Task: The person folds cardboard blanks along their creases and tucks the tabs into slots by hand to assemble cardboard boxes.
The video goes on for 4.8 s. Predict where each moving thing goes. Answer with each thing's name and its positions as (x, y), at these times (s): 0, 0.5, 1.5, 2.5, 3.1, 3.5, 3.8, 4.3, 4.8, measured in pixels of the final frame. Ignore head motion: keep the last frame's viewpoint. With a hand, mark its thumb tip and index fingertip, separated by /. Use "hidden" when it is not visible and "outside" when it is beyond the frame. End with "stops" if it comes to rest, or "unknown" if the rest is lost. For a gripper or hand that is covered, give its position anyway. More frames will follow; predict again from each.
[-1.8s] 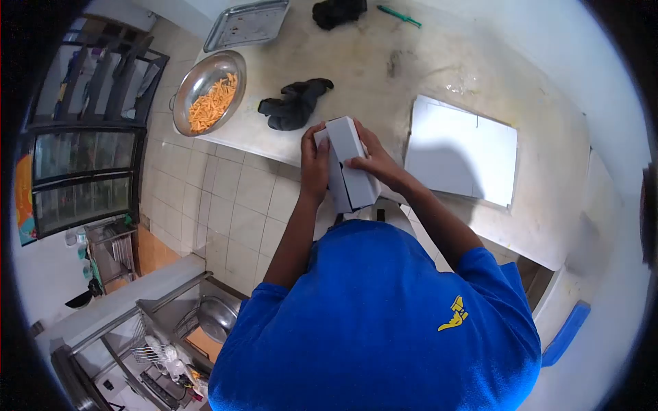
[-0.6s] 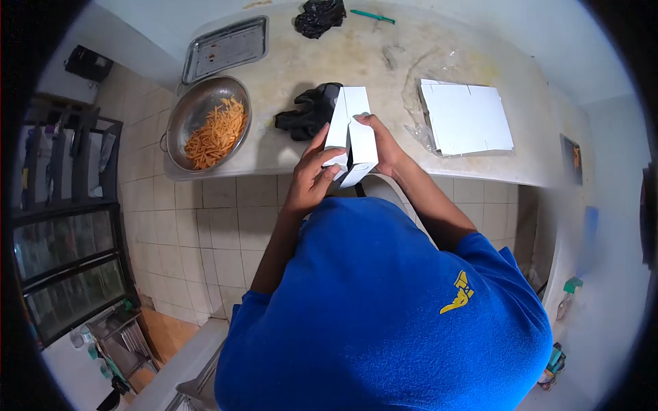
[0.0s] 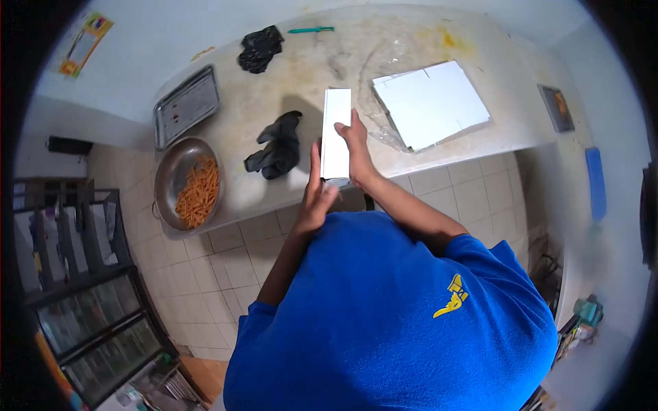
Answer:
assembled white cardboard box: (336, 136) (350, 129) (326, 131) stops
white and grey cardboard box blank: (431, 104) (431, 104) (433, 84) (427, 109) (433, 106) (428, 108) (430, 104) stops
left hand: (336, 186)/(314, 145) (338, 141)/(329, 138) (418, 82)/(405, 76) (432, 98)/(412, 81) (403, 97)/(393, 83) (426, 128)/(411, 127) (437, 121)/(418, 108) (451, 127)/(430, 113) (428, 128)/(418, 112)
right hand: (340, 126)/(347, 110) (413, 126)/(405, 116) (475, 65)/(468, 57) (438, 90)/(436, 74) (454, 76)/(455, 61) (468, 109)/(470, 100) (465, 109)/(467, 97) (453, 124)/(454, 105) (469, 110)/(465, 93)

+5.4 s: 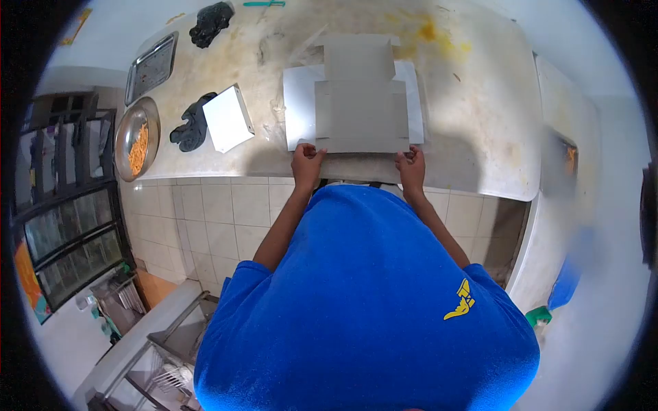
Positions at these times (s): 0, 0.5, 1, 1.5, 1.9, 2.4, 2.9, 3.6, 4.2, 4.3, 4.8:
white and grey cardboard box blank: (361, 95) (357, 75) (357, 75) (359, 80) (363, 89) (366, 101) (364, 102) (364, 100) (366, 98) (365, 102) (367, 106)
left hand: (325, 148)/(314, 149) (336, 132)/(330, 119) (345, 131)/(331, 115) (325, 78)/(313, 72) (357, 101)/(336, 83) (347, 95)/(348, 99) (330, 40)/(320, 41) (352, 36)/(342, 22) (346, 48)/(344, 38) (335, 59)/(343, 42) (332, 58)/(343, 51)
right hand: (401, 153)/(405, 150) (384, 133)/(397, 112) (380, 130)/(390, 109) (393, 70)/(408, 62) (376, 93)/(393, 73) (398, 88)/(402, 94) (398, 51)/(406, 55) (377, 48)/(386, 52) (399, 62)/(396, 47) (403, 68)/(395, 51) (405, 66)/(398, 57)

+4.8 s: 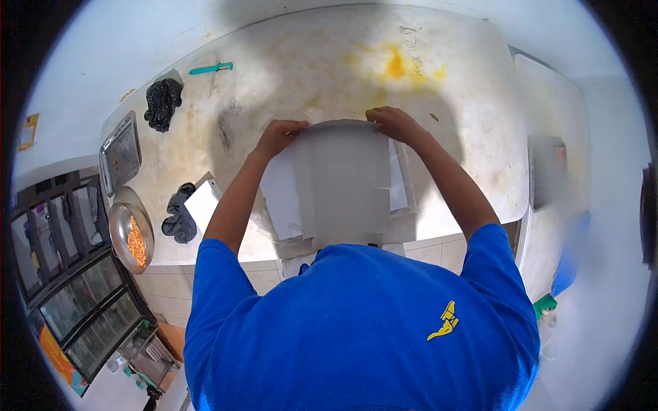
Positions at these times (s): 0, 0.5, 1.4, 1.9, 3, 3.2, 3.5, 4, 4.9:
white and grey cardboard box blank: (345, 185) (346, 187) (351, 189) (366, 207) (349, 245) (348, 258) (349, 261) (347, 252) (337, 187)
left hand: (298, 133)/(308, 123) (317, 138)/(325, 122) (317, 181)/(319, 170) (323, 214)/(330, 206) (327, 252)/(315, 232) (337, 253)/(338, 240) (324, 250)/(335, 245) (320, 234)/(316, 228) (279, 204)/(294, 192)
right hand: (378, 127)/(369, 118) (363, 136)/(354, 120) (377, 124)/(376, 109) (364, 232)/(368, 190) (368, 240)/(371, 235) (362, 244)/(366, 244) (375, 243)/(381, 240) (360, 225)/(358, 217) (390, 189)/(387, 189)

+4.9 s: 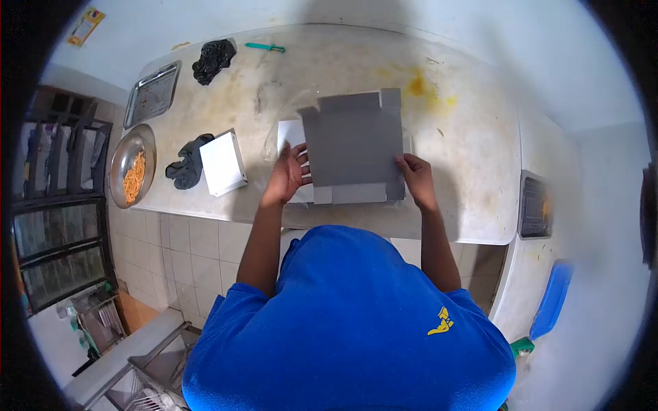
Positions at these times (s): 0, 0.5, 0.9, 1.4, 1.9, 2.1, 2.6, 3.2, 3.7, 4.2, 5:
white and grey cardboard box blank: (353, 147) (350, 160) (338, 165) (342, 162) (363, 162) (366, 165) (368, 169) (354, 169) (354, 169) (332, 164) (343, 167)
left hand: (300, 147)/(313, 147) (319, 148)/(325, 140) (292, 160)/(291, 158) (309, 151)/(308, 147) (357, 161)/(352, 141) (359, 165)/(352, 142) (362, 170)/(359, 145) (264, 155)/(283, 151) (335, 180)/(331, 157) (320, 181)/(326, 160) (354, 195)/(362, 166)
right hand: (398, 157)/(394, 162) (374, 161)/(360, 155) (388, 153)/(397, 139) (340, 186)/(335, 167) (356, 181)/(358, 162) (363, 201)/(364, 175) (371, 194)/(371, 175) (341, 190)/(337, 167) (405, 170)/(404, 168) (341, 181)/(346, 162) (403, 166)/(383, 159)

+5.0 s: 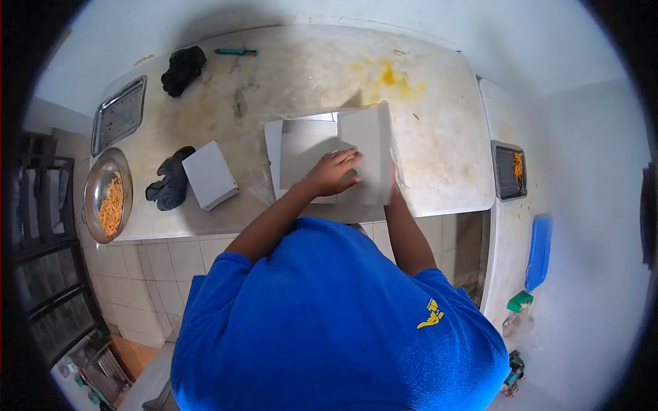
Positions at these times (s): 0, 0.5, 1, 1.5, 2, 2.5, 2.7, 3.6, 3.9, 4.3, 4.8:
white and grey cardboard box blank: (338, 159) (345, 161) (320, 163) (335, 169) (332, 174) (333, 177) (333, 178) (349, 179) (356, 182) (350, 181) (350, 178)
left hand: (357, 184)/(359, 155) (339, 179)/(347, 157) (303, 178)/(298, 154) (344, 178)/(345, 151) (277, 209)/(266, 206) (279, 203)/(271, 199) (279, 198)/(272, 196) (310, 190)/(306, 168) (318, 197)/(313, 174) (294, 197)/(294, 180) (290, 189)/(285, 182)
right hand: (393, 150)/(371, 147) (386, 168)/(373, 163) (330, 169)/(336, 152) (384, 172)/(399, 148) (303, 136)/(299, 123) (289, 141)/(278, 137) (294, 140)/(284, 138) (321, 161)/(307, 143) (325, 168)/(313, 145) (342, 128)/(347, 103) (316, 203)/(310, 200)

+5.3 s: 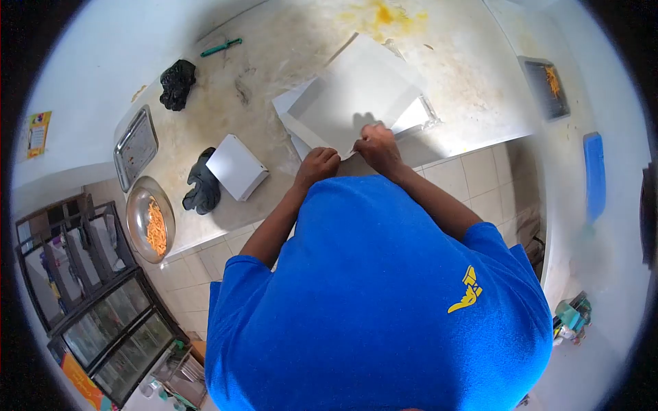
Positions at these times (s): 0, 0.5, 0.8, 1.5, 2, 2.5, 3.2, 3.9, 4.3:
white and grey cardboard box blank: (354, 97) (357, 95) (357, 95) (362, 93) (364, 93) (363, 92) (362, 86) (362, 89) (382, 87)
left hand: (336, 165)/(336, 159) (341, 160)/(339, 156) (343, 150)/(340, 146) (346, 139)/(341, 145) (352, 140)/(347, 146) (349, 137)/(345, 138) (347, 139)/(351, 130) (361, 145)/(360, 141) (387, 139)/(382, 139)
right hand: (361, 149)/(362, 149) (362, 146)/(370, 141) (357, 148)/(361, 147) (357, 151)/(363, 139) (360, 151)/(365, 138) (356, 148)/(364, 136) (355, 138)/(363, 131) (368, 144)/(377, 132) (397, 141)/(401, 128)

